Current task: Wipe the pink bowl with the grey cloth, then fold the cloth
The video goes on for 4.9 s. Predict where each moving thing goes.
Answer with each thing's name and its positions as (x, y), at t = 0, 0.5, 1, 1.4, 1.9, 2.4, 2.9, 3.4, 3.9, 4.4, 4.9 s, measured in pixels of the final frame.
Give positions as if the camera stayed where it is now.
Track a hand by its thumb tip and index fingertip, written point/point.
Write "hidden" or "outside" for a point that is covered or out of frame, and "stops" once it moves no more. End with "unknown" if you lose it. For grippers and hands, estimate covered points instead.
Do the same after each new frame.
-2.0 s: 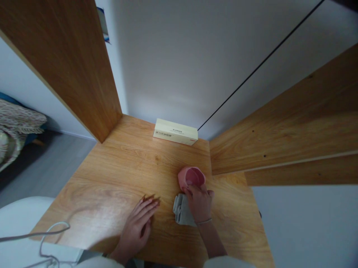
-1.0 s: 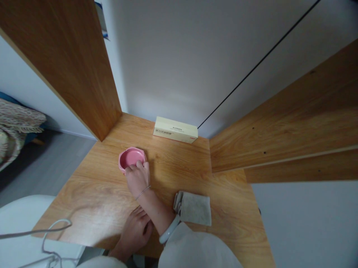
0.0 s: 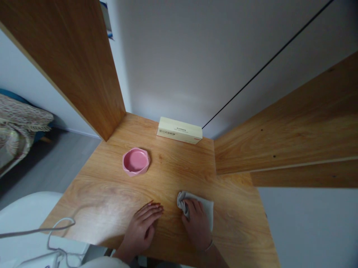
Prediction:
grey cloth: (196, 208) (133, 191) (127, 191) (128, 191) (128, 191) (128, 191) (128, 191) (128, 191) (128, 191) (128, 191) (154, 191)
left hand: (150, 226)/(165, 216) (157, 236)/(170, 220) (160, 234)/(168, 218) (154, 219)/(165, 202) (157, 216)/(164, 198) (157, 216)/(163, 198) (156, 216)/(163, 197) (158, 217)/(164, 198) (159, 218)/(163, 199) (150, 220)/(160, 207) (128, 176)/(124, 165)
right hand: (188, 214)/(181, 203) (120, 200)/(119, 196) (112, 204)/(118, 186) (174, 193)/(176, 180) (172, 195)/(177, 180) (172, 194)/(176, 180) (172, 195)/(176, 180) (174, 195)/(177, 180) (174, 195)/(177, 181) (165, 193)/(166, 181) unknown

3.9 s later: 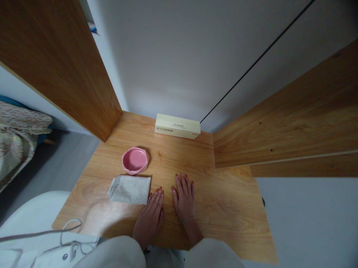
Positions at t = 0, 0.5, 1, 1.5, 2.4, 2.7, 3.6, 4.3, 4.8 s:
pink bowl: (136, 160) (136, 160) (136, 160) (135, 160) (159, 174) (163, 173) (161, 176) (166, 181) (166, 184)
grey cloth: (130, 189) (130, 189) (154, 188) (178, 186) (168, 180) (170, 185) hidden (174, 195) (174, 194)
left hand: (161, 211)/(164, 194) (152, 215)/(161, 202) (128, 176)/(123, 166) (132, 166)/(126, 159) (153, 177)/(153, 163) (161, 182)/(154, 163) (159, 183)/(156, 167) (165, 182)/(163, 167) (165, 181)/(163, 167)
right hand: (174, 190)/(176, 176) (165, 189)/(166, 178) unknown

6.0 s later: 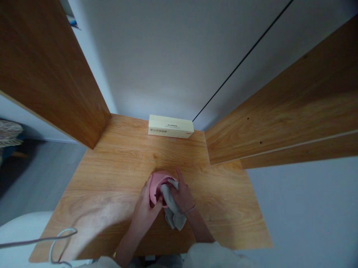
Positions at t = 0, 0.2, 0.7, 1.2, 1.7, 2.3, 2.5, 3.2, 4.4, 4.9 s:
pink bowl: (162, 188) (162, 189) (166, 186) (165, 190) (166, 187) (156, 184) (156, 180) (192, 170) stops
grey cloth: (172, 204) (174, 204) (174, 204) (177, 203) (176, 201) (176, 211) (178, 209) (178, 209) (202, 201) (201, 205)
left hand: (158, 197)/(151, 176) (156, 201)/(154, 175) (165, 201)/(153, 177) (162, 202)/(158, 174) (159, 195)/(160, 171) (150, 188)/(146, 174) (151, 186)/(144, 175) (166, 211)/(164, 190) (180, 214)/(174, 189) (171, 206)/(175, 189)
right hand: (172, 183)/(176, 169) (172, 182)/(178, 165) (177, 183)/(178, 173) (174, 181)/(178, 168) (172, 176)/(175, 163) (177, 199)/(175, 193) (183, 186)/(181, 179) (203, 175)/(199, 173) unknown

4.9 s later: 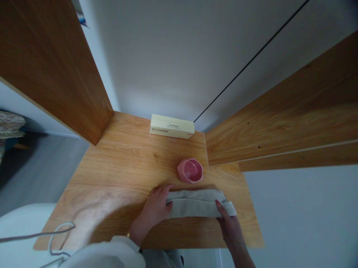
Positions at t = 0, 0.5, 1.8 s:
grey cloth: (199, 204) (194, 201) (185, 203)
left hand: (170, 204)/(174, 187) (194, 231)/(197, 212) (146, 192)/(148, 177)
right hand: (219, 204)/(218, 200) (210, 209)/(210, 198) (190, 187)/(188, 178)

